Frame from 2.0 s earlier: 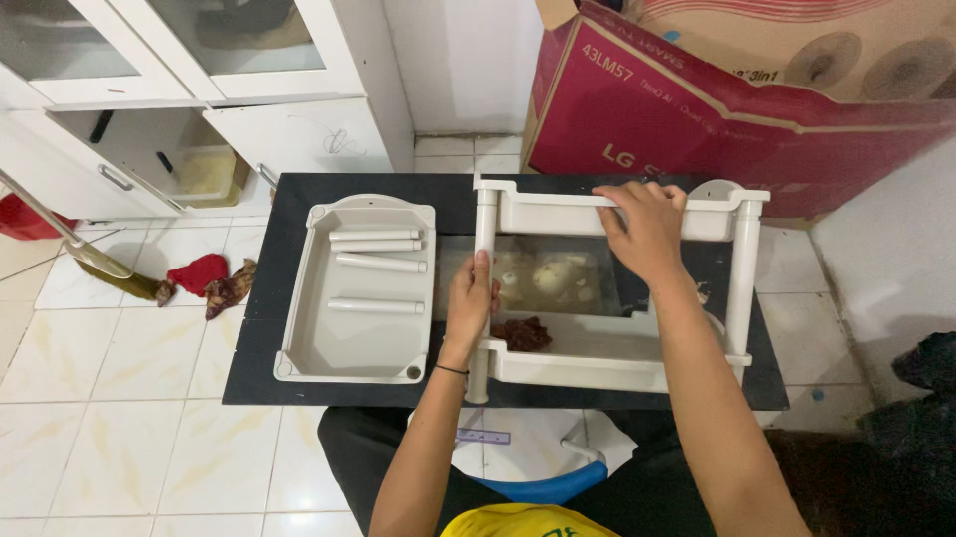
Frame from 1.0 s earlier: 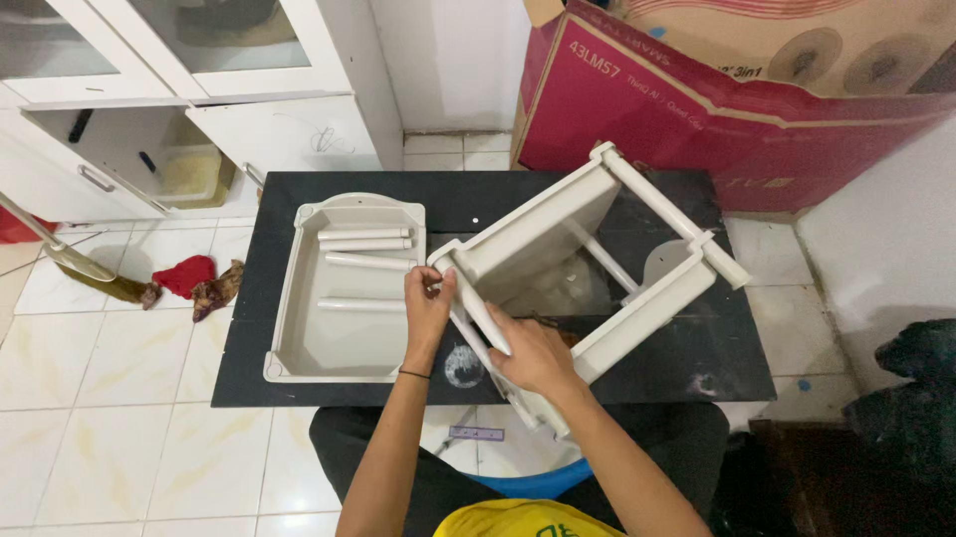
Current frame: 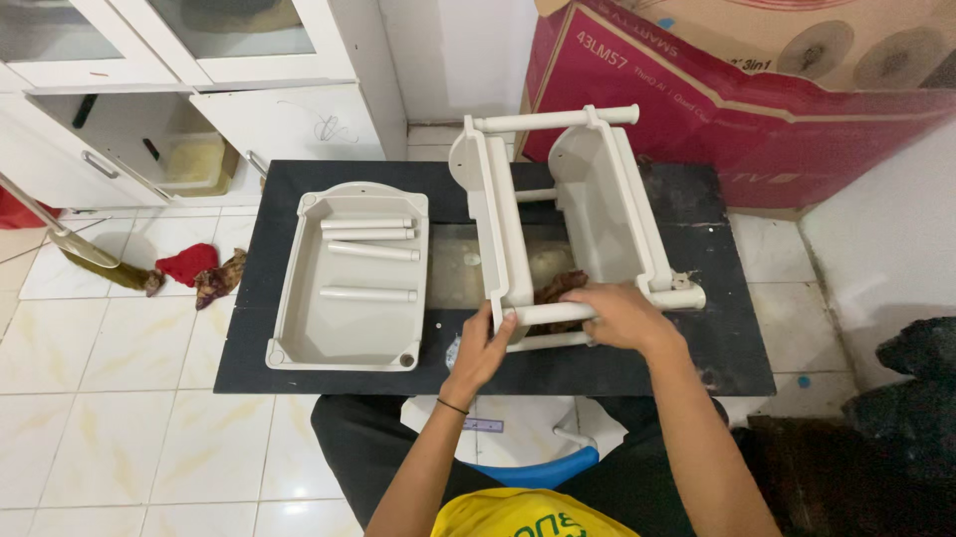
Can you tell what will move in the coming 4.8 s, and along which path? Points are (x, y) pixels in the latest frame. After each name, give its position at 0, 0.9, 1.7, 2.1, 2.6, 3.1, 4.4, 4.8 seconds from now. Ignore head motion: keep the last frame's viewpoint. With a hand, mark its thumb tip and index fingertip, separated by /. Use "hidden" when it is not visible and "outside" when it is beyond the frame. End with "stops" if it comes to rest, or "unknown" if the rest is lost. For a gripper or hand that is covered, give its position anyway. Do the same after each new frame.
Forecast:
left hand: (513, 314)/(506, 311) (495, 296)/(501, 296) (497, 301)/(505, 305) (493, 296)/(503, 313) (493, 301)/(495, 296) (489, 294)/(499, 309) (488, 286)/(492, 290) (479, 278)/(487, 297)
right hand: (589, 333)/(563, 304) (545, 320)/(548, 313) (547, 331)/(550, 329) (541, 333)/(543, 322) (537, 329)/(543, 319) (539, 336)/(541, 331) (524, 333)/(532, 318) (528, 330)/(533, 321)

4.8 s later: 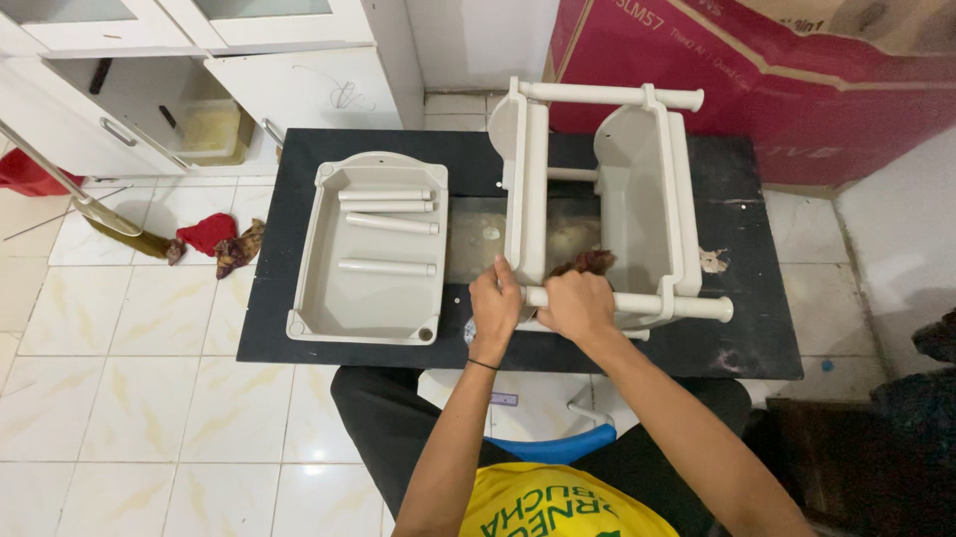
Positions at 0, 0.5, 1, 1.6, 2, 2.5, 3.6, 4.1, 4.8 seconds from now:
left hand: (500, 257)/(508, 276) (497, 254)/(506, 275) (504, 258)/(513, 271) (499, 254)/(505, 278) (494, 250)/(502, 275) (493, 245)/(501, 267) (521, 213)/(509, 209) (535, 207)/(519, 187) (523, 270)/(506, 251)
right hand: (549, 311)/(554, 302) (551, 313)/(558, 302) (552, 305)/(556, 297) (550, 308)/(559, 296) (549, 304)/(557, 297) (542, 308)/(549, 301) (651, 220)/(666, 192) (662, 188)/(674, 184) (652, 262)/(666, 254)

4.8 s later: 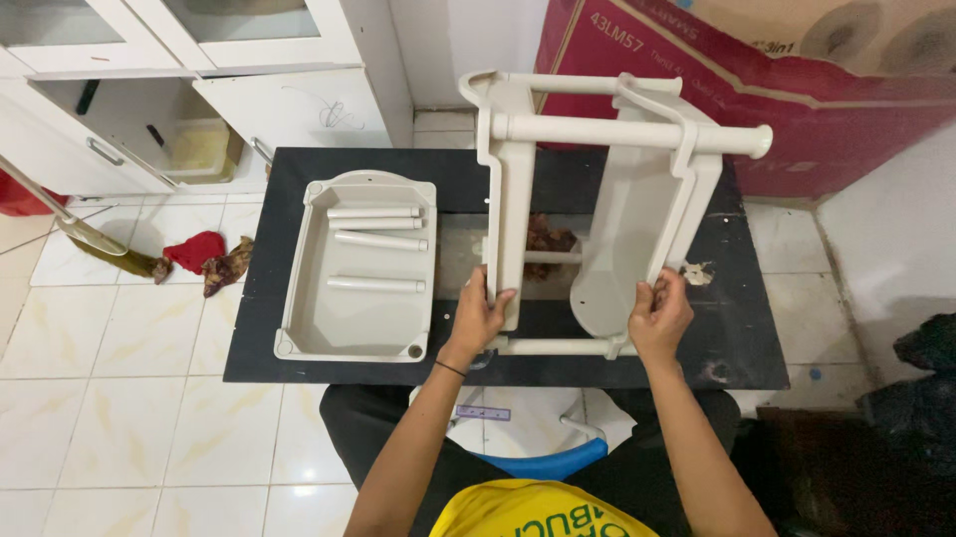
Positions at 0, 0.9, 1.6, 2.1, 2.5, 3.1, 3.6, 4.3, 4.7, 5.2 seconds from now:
left hand: (512, 290)/(495, 271) (498, 337)/(486, 282) (508, 258)/(511, 263) (504, 255)/(497, 248) (502, 255)/(507, 260) (511, 258)/(512, 268) (510, 260)/(513, 273) (506, 263)/(509, 268) (507, 269)/(507, 265) (505, 272)/(505, 273)
right hand: (641, 281)/(654, 273) (624, 346)/(647, 336) (566, 299)/(564, 288) (555, 297)/(559, 280) (555, 297)/(559, 282) (560, 305)/(565, 297) (555, 300)/(562, 286) (561, 305)/(561, 295) (556, 302)/(549, 285) (553, 301)/(557, 290)

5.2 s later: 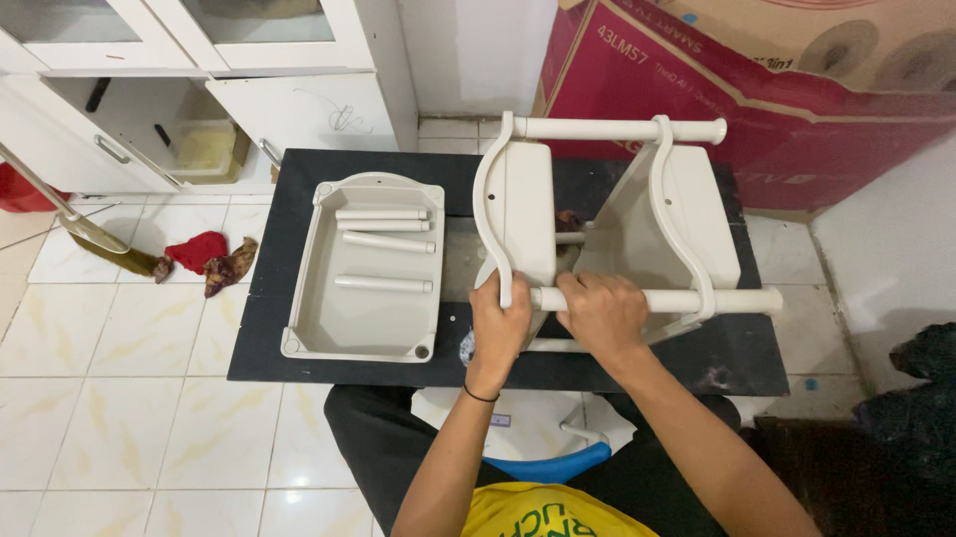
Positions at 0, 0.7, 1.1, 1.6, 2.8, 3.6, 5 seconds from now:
white two-tier plastic rack: (603, 233) (600, 234) (598, 235) (605, 238) (607, 246) (593, 249) (591, 240)
left hand: (519, 273)/(518, 274) (504, 270)/(505, 278) (503, 268)/(503, 269) (521, 275)/(517, 281) (514, 274)/(506, 249) (506, 365)/(503, 360) (549, 334)/(528, 312)
right hand: (564, 303)/(568, 292) (556, 318)/(560, 308) (556, 320)/(560, 314) (541, 345)/(556, 303) (644, 275)/(668, 273) (603, 356)/(623, 371) (547, 341)/(553, 333)

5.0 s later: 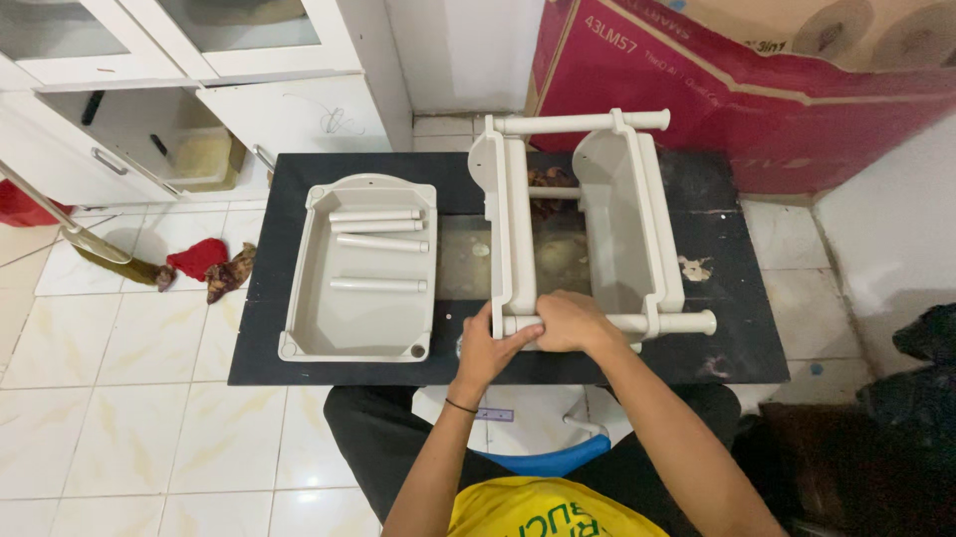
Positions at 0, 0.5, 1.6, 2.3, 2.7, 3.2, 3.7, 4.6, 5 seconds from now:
left hand: (540, 329)/(519, 308) (541, 331)/(518, 305) (508, 310)/(505, 319) (503, 315)/(503, 321) (502, 314)/(505, 319) (502, 316)/(501, 322) (501, 315)/(501, 317) (497, 303)/(492, 300) (495, 304)/(494, 307)

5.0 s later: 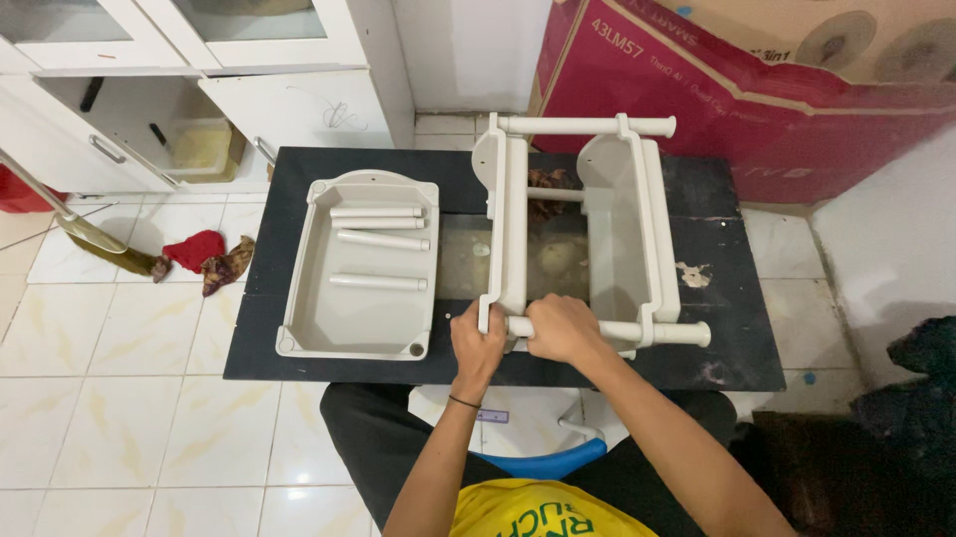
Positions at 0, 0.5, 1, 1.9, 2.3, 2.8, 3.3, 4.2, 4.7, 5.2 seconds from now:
white two-tier plastic rack: (578, 236) (573, 235) (570, 235) (574, 236) (592, 235) stops
left hand: (497, 304)/(496, 307) (478, 301)/(479, 304) (482, 306)/(482, 311) (515, 223)/(501, 199) (518, 260)/(503, 223) (508, 313)/(500, 287) (510, 337)/(505, 326) (533, 267)/(492, 231) (513, 262)/(514, 280) (516, 273)/(511, 275)
right hand: (539, 339)/(536, 330) (542, 337)/(541, 330) (526, 347)/(531, 331) (641, 236)/(661, 204) (647, 266)/(693, 221) (631, 312)/(685, 286) (617, 330)/(674, 314) (563, 307)/(572, 286) (562, 305)/(561, 296) (560, 307)/(555, 290)

